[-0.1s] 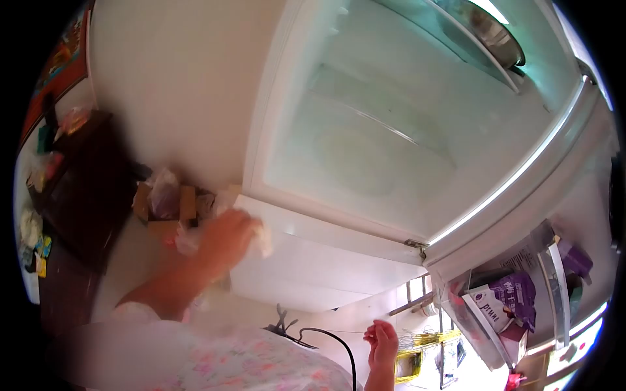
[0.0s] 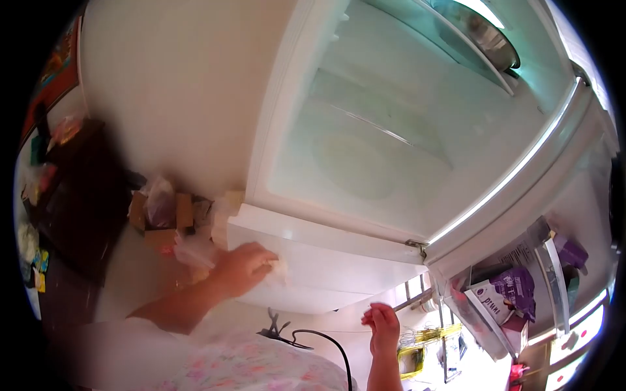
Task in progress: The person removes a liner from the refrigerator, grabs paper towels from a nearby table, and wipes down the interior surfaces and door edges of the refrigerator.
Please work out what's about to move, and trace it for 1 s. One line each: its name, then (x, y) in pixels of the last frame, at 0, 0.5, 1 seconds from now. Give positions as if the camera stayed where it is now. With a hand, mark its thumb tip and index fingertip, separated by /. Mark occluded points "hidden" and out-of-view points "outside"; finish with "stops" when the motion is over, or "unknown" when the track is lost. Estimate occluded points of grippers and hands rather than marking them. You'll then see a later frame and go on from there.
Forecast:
white paper towel: (279, 269) (202, 263) (197, 268)
left hand: (263, 265)/(268, 254) (183, 257)/(184, 245) (177, 265)/(176, 255)
right hand: (375, 308)/(372, 303) (411, 152)/(423, 137) (411, 149)/(420, 148)

